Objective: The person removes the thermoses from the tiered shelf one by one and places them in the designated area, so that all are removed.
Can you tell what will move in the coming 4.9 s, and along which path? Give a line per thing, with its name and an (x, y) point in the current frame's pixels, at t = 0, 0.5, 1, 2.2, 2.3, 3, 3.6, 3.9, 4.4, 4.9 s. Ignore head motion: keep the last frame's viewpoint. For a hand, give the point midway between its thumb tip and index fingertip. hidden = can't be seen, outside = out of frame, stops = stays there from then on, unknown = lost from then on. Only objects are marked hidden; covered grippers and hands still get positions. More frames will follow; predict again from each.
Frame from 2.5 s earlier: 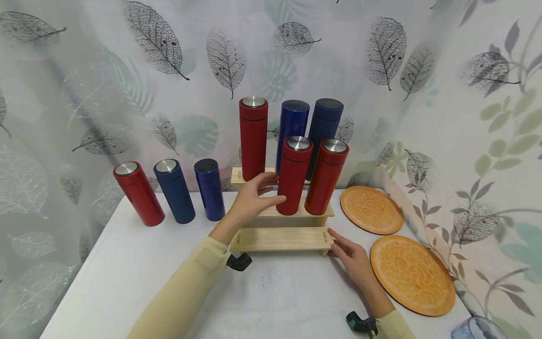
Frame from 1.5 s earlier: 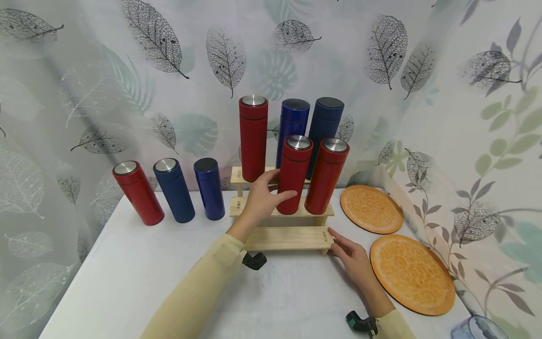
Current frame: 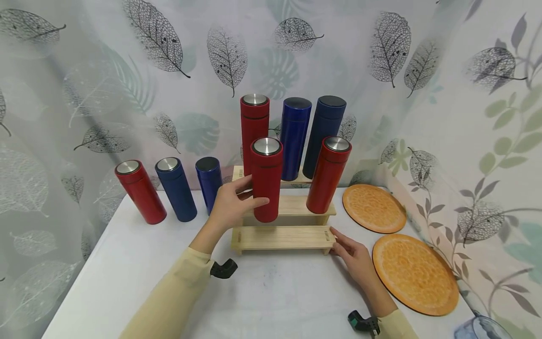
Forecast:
red thermos with steel lid: (267, 180) (244, 182) (222, 187) (202, 205) (202, 208) (205, 212) (205, 213) (204, 213) (202, 209) (202, 209)
left hand: (267, 186) (245, 190) (222, 195) (203, 210) (204, 213) (206, 217) (207, 218) (207, 219) (190, 208) (203, 203)

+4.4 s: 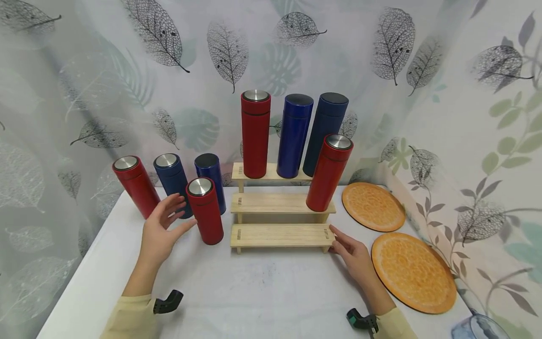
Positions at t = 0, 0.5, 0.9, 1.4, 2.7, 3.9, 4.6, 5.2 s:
glossy red thermos with steel lid: (329, 173) (329, 173) (329, 173) (329, 173) (329, 173) (326, 175) (307, 178) (283, 187)
left hand: (190, 206) (203, 201) (251, 197) (286, 187) (325, 178) (323, 180) (306, 184) (284, 194)

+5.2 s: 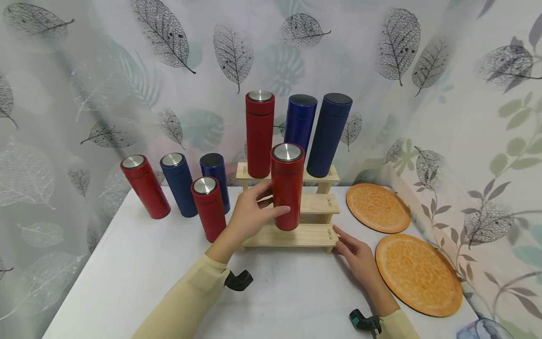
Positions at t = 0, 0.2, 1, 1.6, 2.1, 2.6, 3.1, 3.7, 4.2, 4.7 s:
glossy red thermos with steel lid: (287, 186) (279, 191) (241, 208) (194, 217) (166, 208) (163, 205) (168, 209) (173, 211) stops
left hand: (287, 193) (280, 199) (241, 217) (197, 224) (169, 216) (165, 211) (168, 213) (173, 215) stops

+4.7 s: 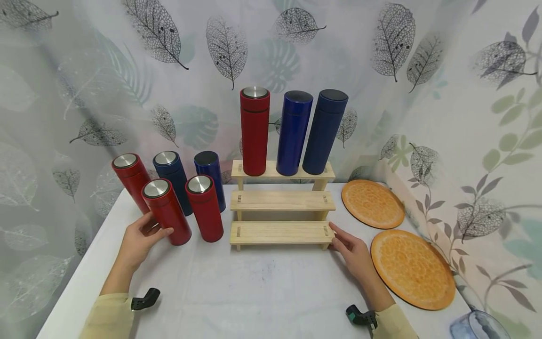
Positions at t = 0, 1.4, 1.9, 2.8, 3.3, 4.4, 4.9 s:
glossy red thermos with steel lid: (168, 212) (159, 201) stops
left hand: (169, 216) (189, 208) (227, 176) (238, 141) (245, 133) (256, 133) (254, 132)

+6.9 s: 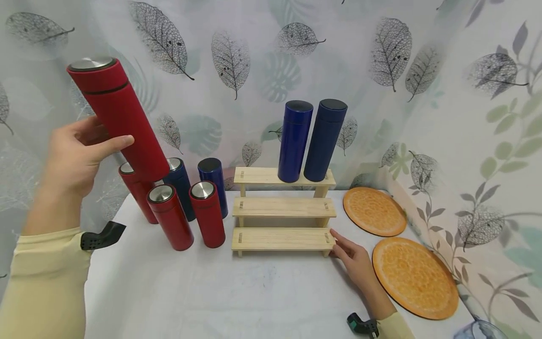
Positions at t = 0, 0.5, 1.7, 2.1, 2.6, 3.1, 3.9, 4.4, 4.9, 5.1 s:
red thermos with steel lid: (124, 120) (95, 136) (121, 202) (127, 213) (127, 219) stops
left hand: (127, 125) (98, 142) (121, 203) (126, 212) (127, 219) (128, 218) (130, 220) (125, 224) (132, 241) (149, 232)

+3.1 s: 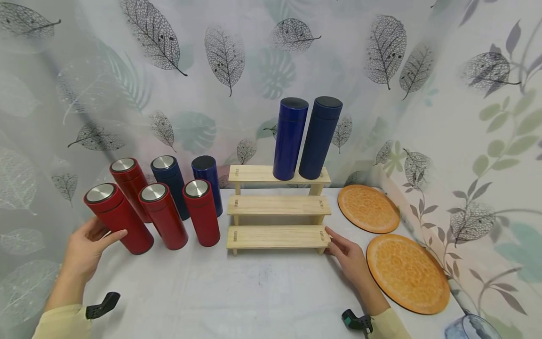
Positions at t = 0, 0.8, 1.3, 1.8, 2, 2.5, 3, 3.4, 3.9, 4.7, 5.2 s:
left hand: (120, 218) (122, 220) (117, 224) (124, 242) (142, 232) (226, 203) (256, 180) (266, 166) (276, 151) (281, 144) (286, 141)

